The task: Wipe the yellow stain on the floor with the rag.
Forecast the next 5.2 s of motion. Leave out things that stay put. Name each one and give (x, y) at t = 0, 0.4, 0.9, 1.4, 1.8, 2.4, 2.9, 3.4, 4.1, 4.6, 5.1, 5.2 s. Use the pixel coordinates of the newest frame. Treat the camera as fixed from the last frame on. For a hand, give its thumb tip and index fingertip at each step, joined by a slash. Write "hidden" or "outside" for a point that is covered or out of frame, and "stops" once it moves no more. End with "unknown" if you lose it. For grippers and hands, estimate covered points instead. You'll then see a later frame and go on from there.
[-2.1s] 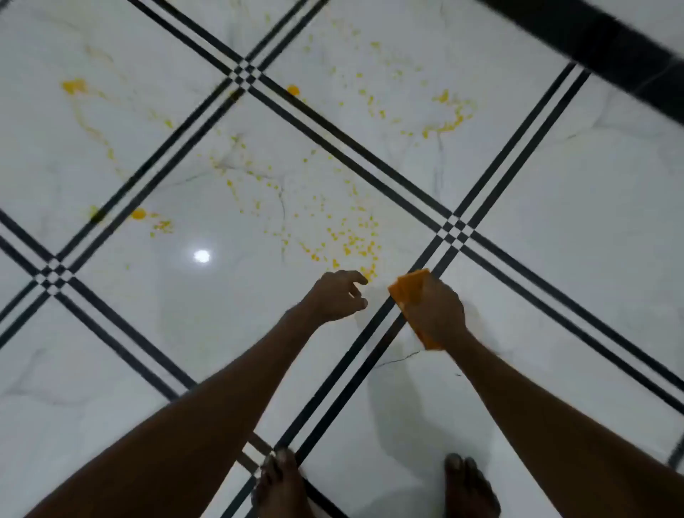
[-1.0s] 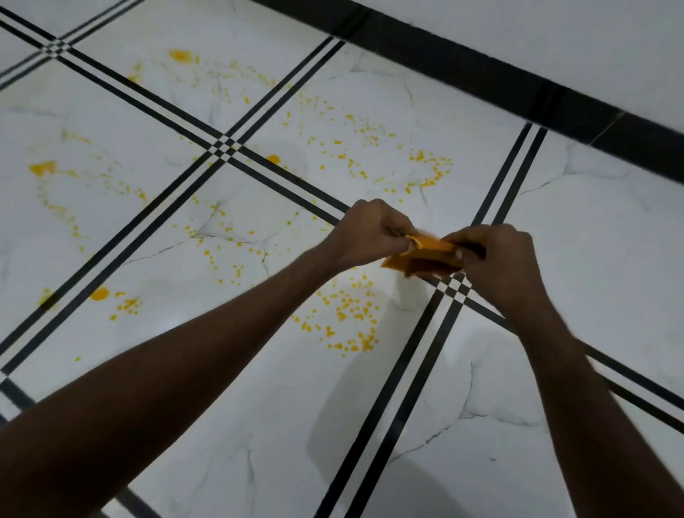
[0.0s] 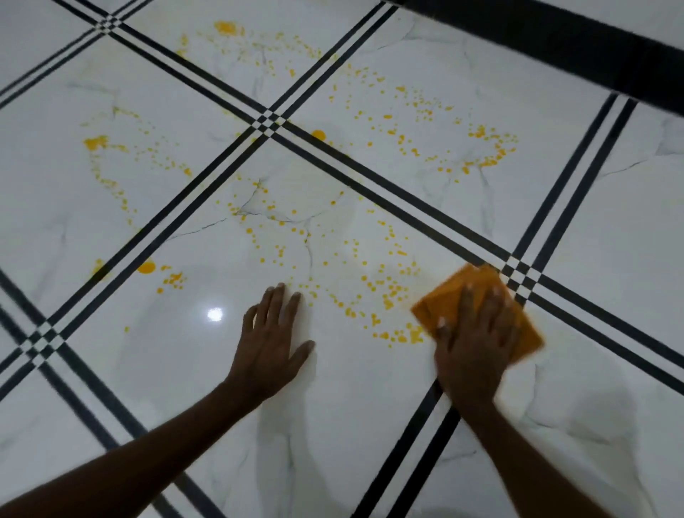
orange rag: (478, 316) (447, 261) (402, 299) (372, 347) (415, 335) (290, 315) (226, 311) (148, 348) (111, 313) (124, 327) (157, 339) (187, 317)
left hand: (307, 341)/(292, 298) (292, 351)/(273, 300) (287, 355)/(272, 302) (286, 355)/(271, 302) (285, 356)/(273, 303) (218, 343)/(195, 311) (145, 389)/(106, 361) (77, 405)/(32, 386) (53, 438)/outside (54, 440)/outside (85, 386)/(33, 372) (123, 332)/(82, 311)
right hand: (444, 320)/(473, 288) (420, 260)/(444, 233) (369, 300)/(396, 266) (338, 340)/(377, 310) (385, 314)/(429, 297) (276, 338)/(260, 298) (214, 332)/(204, 294) (138, 377)/(113, 344) (85, 339)/(85, 297) (104, 347)/(101, 307) (148, 370)/(127, 334) (183, 342)/(159, 310)

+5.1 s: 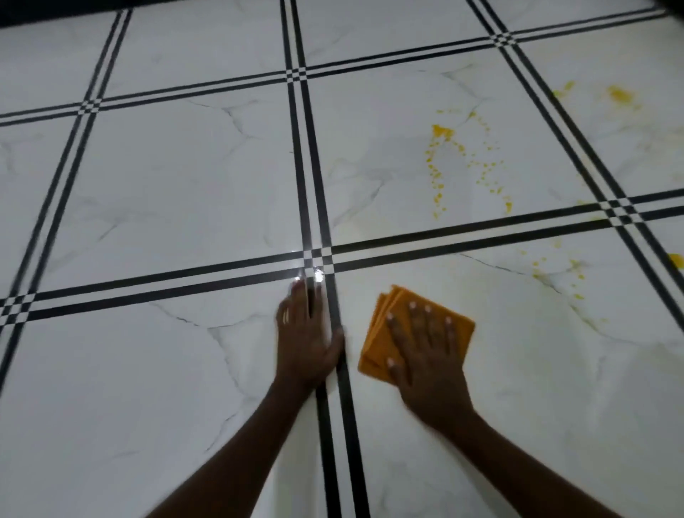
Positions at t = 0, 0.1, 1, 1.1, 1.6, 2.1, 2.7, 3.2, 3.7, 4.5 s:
orange rag: (417, 340) (448, 340) (541, 236) (568, 245) (498, 306) (552, 367) (595, 360) (629, 275) (641, 256) (648, 339)
left hand: (341, 327)/(315, 286) (394, 311)/(374, 267) (418, 297)/(407, 254) (418, 296)/(407, 254) (419, 296)/(406, 254) (424, 297)/(407, 258) (524, 303)/(519, 260) (523, 303)/(518, 258) (520, 304)/(517, 258) (533, 304)/(517, 261)
right hand: (390, 357)/(396, 315) (427, 356)/(428, 315) (522, 242)/(530, 219) (538, 238)/(564, 219) (467, 319)/(481, 282) (517, 378)/(536, 335) (565, 367)/(580, 323) (600, 281)/(613, 248) (617, 260)/(635, 233) outside

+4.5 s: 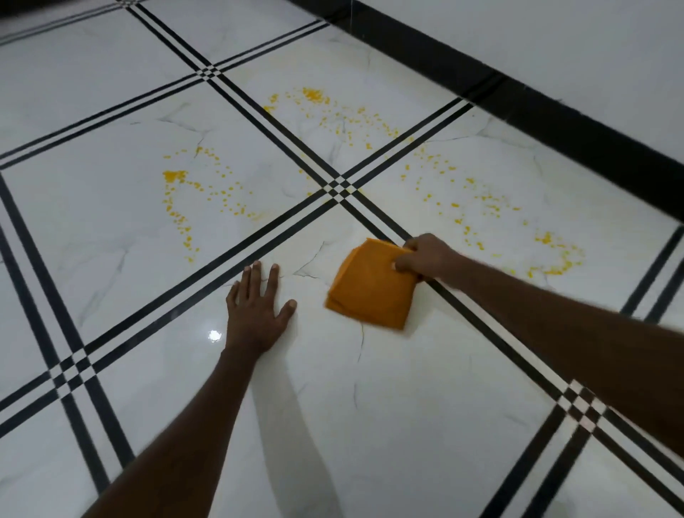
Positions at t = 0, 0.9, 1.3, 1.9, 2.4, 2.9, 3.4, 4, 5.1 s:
orange rag: (373, 284) (512, 311) (507, 245) (516, 230) (561, 239) (544, 221) (521, 196) (499, 163) (447, 184)
left hand: (291, 300)/(271, 267) (354, 323)/(338, 275) (387, 296)/(367, 243) (407, 277)/(396, 235) (408, 276)/(393, 230) (387, 232)/(368, 199) (390, 215)/(379, 186) stops
right hand: (396, 269)/(402, 265) (491, 308)/(497, 284) (480, 239)/(505, 225) (492, 221)/(517, 209) (530, 221)/(562, 215) (519, 206)/(540, 202) (497, 187)/(518, 176) (474, 151)/(497, 142) (426, 175)/(440, 160)

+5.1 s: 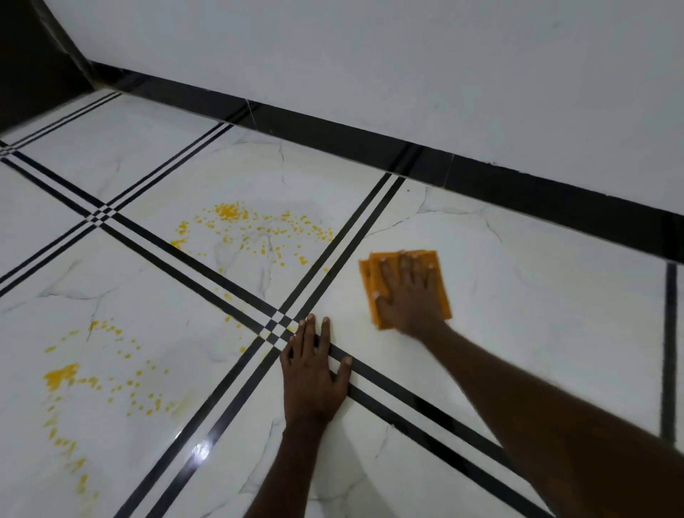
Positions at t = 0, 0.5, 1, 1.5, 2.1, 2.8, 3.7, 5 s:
orange rag: (405, 289) (401, 274) (379, 275) (365, 315) (365, 397) (342, 350) (253, 429) (84, 411)
left hand: (347, 354)/(325, 318) (290, 418)/(257, 382) (292, 420)/(260, 383) (293, 416)/(259, 379) (241, 501)/(197, 466) (243, 516)/(196, 460) outside/(162, 503) outside/(7, 361)
right hand: (377, 290)/(388, 259) (367, 276)/(386, 252) (354, 275)/(367, 256) (342, 319)/(345, 290) (337, 409)/(344, 366) (301, 352)/(327, 320) (237, 409)/(254, 392) (101, 378)/(144, 384)

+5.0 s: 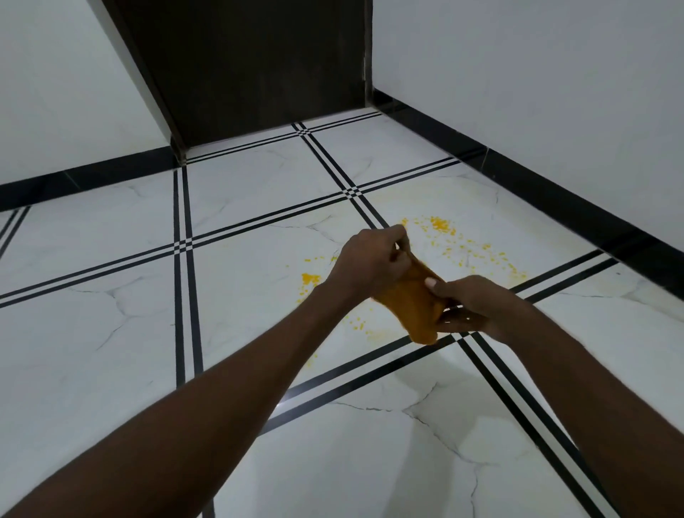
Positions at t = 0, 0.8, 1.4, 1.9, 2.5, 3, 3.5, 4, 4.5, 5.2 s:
orange rag: (413, 296) (440, 309) (480, 335) (464, 316) (435, 303) (365, 333) (345, 364) (307, 408) (313, 337) (326, 330)
left hand: (402, 253)/(403, 254) (409, 359)/(423, 358) (426, 245)/(447, 301) (437, 263)/(430, 261) (404, 266)/(378, 260) (334, 309)/(332, 299) (285, 355)/(296, 349) (256, 338)/(243, 318) (247, 341)/(236, 316) (247, 341)/(236, 317)
right hand: (425, 285)/(429, 301) (449, 279)/(463, 281) (490, 262)/(482, 254) (503, 268)/(511, 277) (477, 260)/(477, 257) (397, 303)/(401, 297) (366, 399)/(370, 383) (294, 403)/(314, 364) (303, 329)/(324, 302) (299, 336)/(310, 306)

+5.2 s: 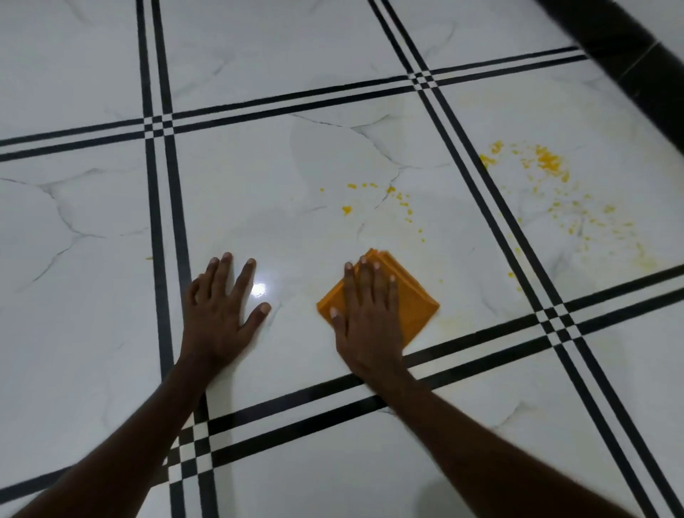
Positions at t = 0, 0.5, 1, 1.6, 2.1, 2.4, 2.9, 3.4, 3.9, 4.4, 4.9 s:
orange rag: (378, 307) (465, 281) (438, 331) (359, 293) (348, 241) (352, 173) (364, 200) (423, 248) (476, 254) (462, 220) (490, 275)
left hand: (263, 304)/(246, 263) (304, 297)/(286, 255) (276, 273)/(241, 235) (274, 274)/(240, 235) (274, 273)/(239, 233) (274, 274)/(239, 234) (274, 273)/(238, 233) (270, 277)/(236, 238) (365, 229)/(342, 194) stops
right hand: (338, 308)/(357, 266) (423, 262)/(463, 242) (397, 299)/(460, 295) (317, 296)/(350, 256) (312, 247)/(337, 212) (318, 172)/(343, 150) (324, 192)/(360, 174) (390, 234)/(429, 218) (440, 239)/(478, 220) (430, 213)/(459, 191) (452, 268)/(478, 242)

